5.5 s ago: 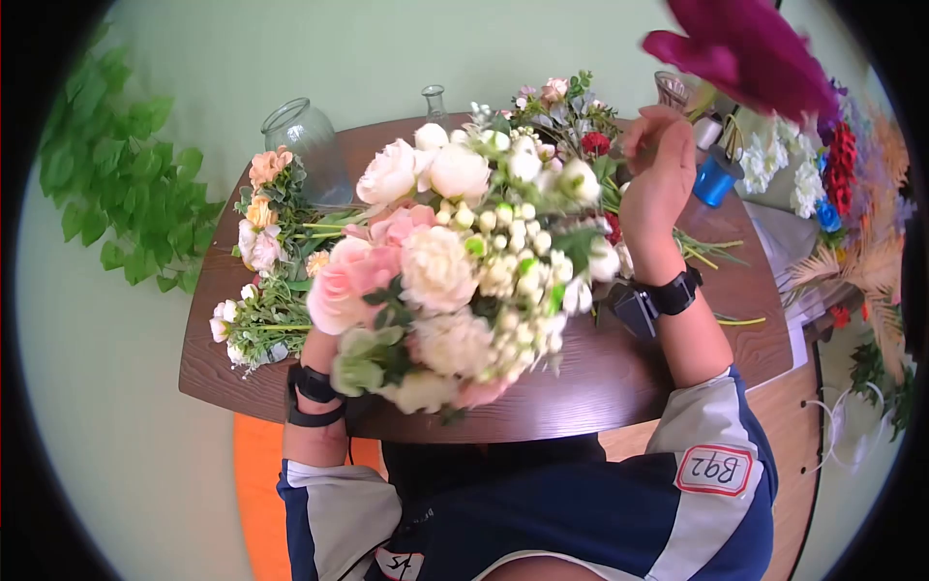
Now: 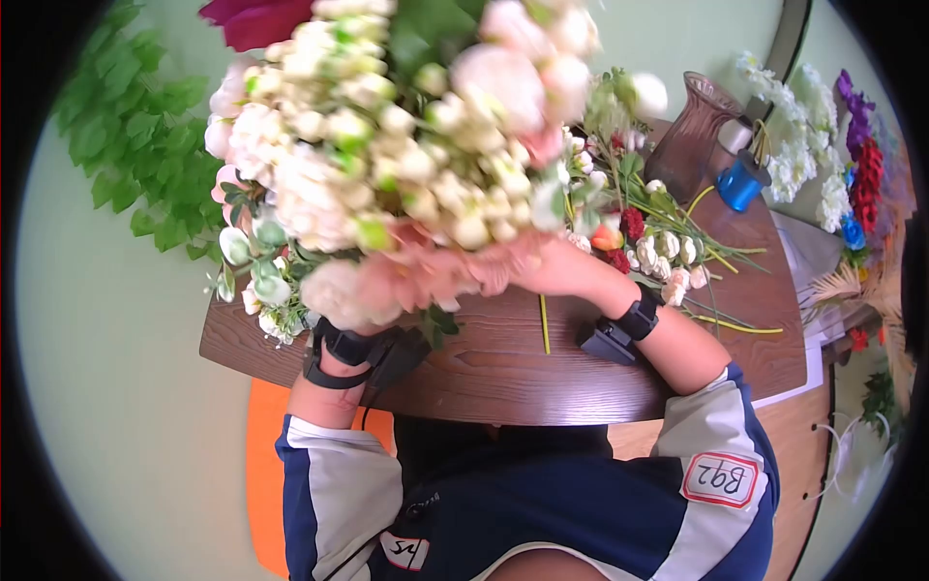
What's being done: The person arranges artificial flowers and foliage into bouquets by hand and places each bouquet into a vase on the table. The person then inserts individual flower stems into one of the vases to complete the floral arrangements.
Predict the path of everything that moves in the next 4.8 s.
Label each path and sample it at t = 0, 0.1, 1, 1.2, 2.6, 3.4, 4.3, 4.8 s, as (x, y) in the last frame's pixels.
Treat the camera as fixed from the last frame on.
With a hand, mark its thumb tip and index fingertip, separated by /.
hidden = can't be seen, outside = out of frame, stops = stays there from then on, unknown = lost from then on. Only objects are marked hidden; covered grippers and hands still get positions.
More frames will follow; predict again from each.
pink and white mixed bouquet: (414, 167) (395, 163) (383, 189) (389, 189) (342, 185) (373, 217) (389, 225) (362, 217)
large magenta flower: (258, 20) (228, 38) (267, 143) (269, 127) (247, 179) (233, 211) (252, 222) (245, 221)
left hand: (372, 236)/(395, 215) (418, 248)/(403, 225) (456, 223)/(451, 244) (448, 234)/(445, 252) (409, 199)/(405, 224) unknown
right hand: (479, 281)/(464, 232) (465, 289)/(455, 225) (474, 287)/(502, 292) (480, 291)/(512, 290) (469, 296)/(503, 295) (482, 286)/(470, 259) (499, 275)/(492, 273) (472, 290)/(487, 289)

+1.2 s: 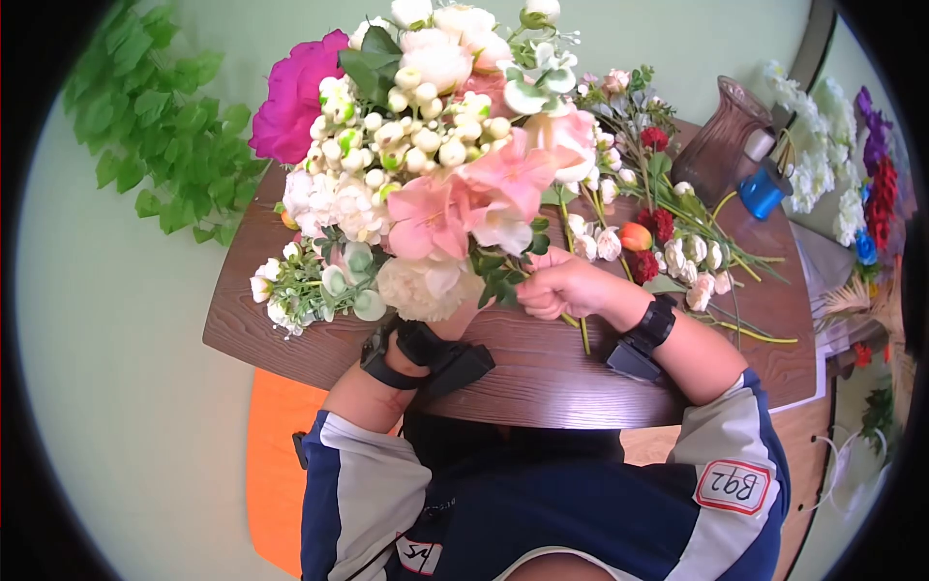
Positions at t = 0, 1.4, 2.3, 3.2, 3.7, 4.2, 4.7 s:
pink and white mixed bouquet: (421, 174) (374, 166) (401, 203) (419, 213) (394, 202) (372, 210) (373, 209)
large magenta flower: (293, 102) (268, 155) (249, 190) (270, 202) (264, 201) (247, 224) (247, 218)
left hand: (479, 224)/(474, 244) (448, 185)/(441, 212) unknown
right hand: (516, 287)/(549, 287) (502, 291)/(537, 291) (513, 281)/(502, 252) (531, 271)/(524, 268) (505, 284)/(519, 284) (507, 296)/(525, 271) (634, 239)/(646, 227)

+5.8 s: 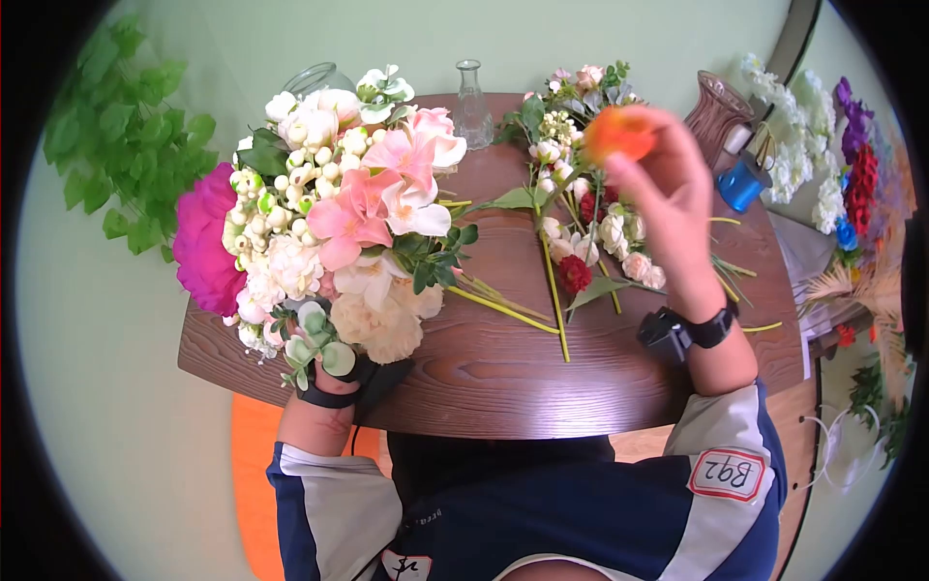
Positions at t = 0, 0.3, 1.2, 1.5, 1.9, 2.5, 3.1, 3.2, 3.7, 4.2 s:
pink and white mixed bouquet: (341, 225) (340, 223) (372, 253) (363, 254) (360, 246) (347, 278) (361, 279) (358, 280) (315, 251) (283, 232)
large magenta flower: (208, 240) (207, 241) (197, 254) (203, 263) (207, 253) (197, 273) (196, 288) (196, 284) (166, 260) (160, 257)
orange tulip: (620, 135) (616, 144) (527, 48) (485, 85) (430, 11) (323, 124) (292, 126) (287, 136) (242, 114) (214, 89)
left hand: (362, 234)/(378, 243) (361, 233)/(375, 241) (350, 249)/(365, 253) (357, 243)/(372, 247) (358, 220)/(371, 225) (360, 255)/(372, 254) (363, 264)/(373, 263) (363, 266)/(372, 265) (366, 239)/(372, 239) (372, 223)/(377, 215)
right hand: (615, 155)/(625, 113) (591, 164)/(594, 128) (540, 203)/(509, 196) (496, 206)/(474, 192) (469, 156)/(446, 142) (454, 236)/(422, 223) (430, 253)/(422, 232) (427, 259)/(422, 238) (448, 260)/(453, 222) (436, 264)/(448, 255)

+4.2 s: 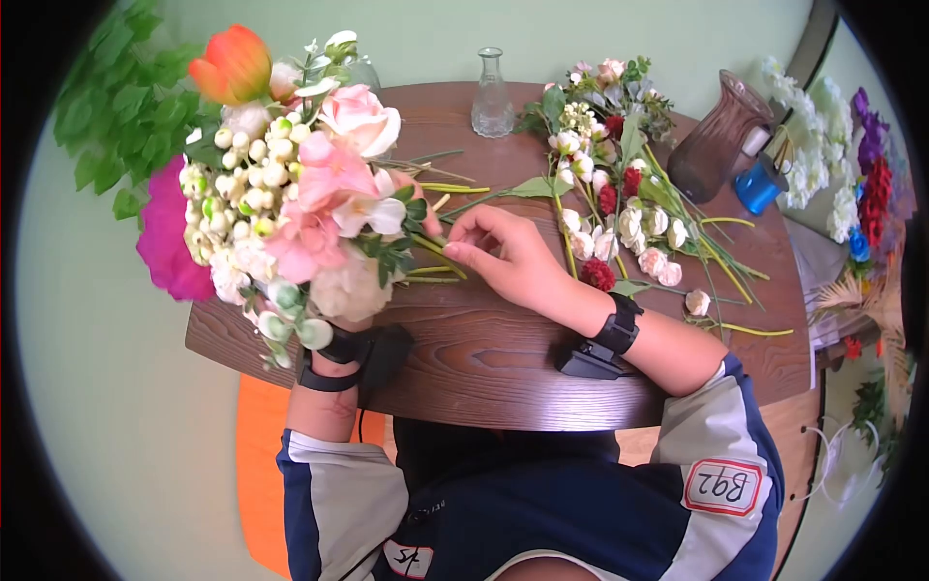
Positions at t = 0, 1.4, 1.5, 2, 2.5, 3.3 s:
pink and white mixed bouquet: (298, 211) (249, 203) (236, 213) (187, 230) (186, 240) (178, 264)
large magenta flower: (170, 232) (150, 213) (139, 235) (134, 267) (131, 300) (151, 367)
orange tulip: (232, 65) (214, 82) (177, 97) (129, 146) (108, 159) (93, 225)
white bud stem: hidden (433, 258) (436, 251) (423, 251) (473, 186) (471, 187)
left hand: (390, 203)/(395, 196) (312, 188)/(316, 187) (278, 190)/(308, 179) (230, 201)/(244, 206) (246, 204)/(246, 211) (215, 213)/(227, 207)
right hand: (452, 249)/(464, 241) (485, 275)/(488, 268) (508, 260)/(514, 255) (545, 256)/(561, 251) (588, 203)/(598, 184) (385, 257)/(370, 231)

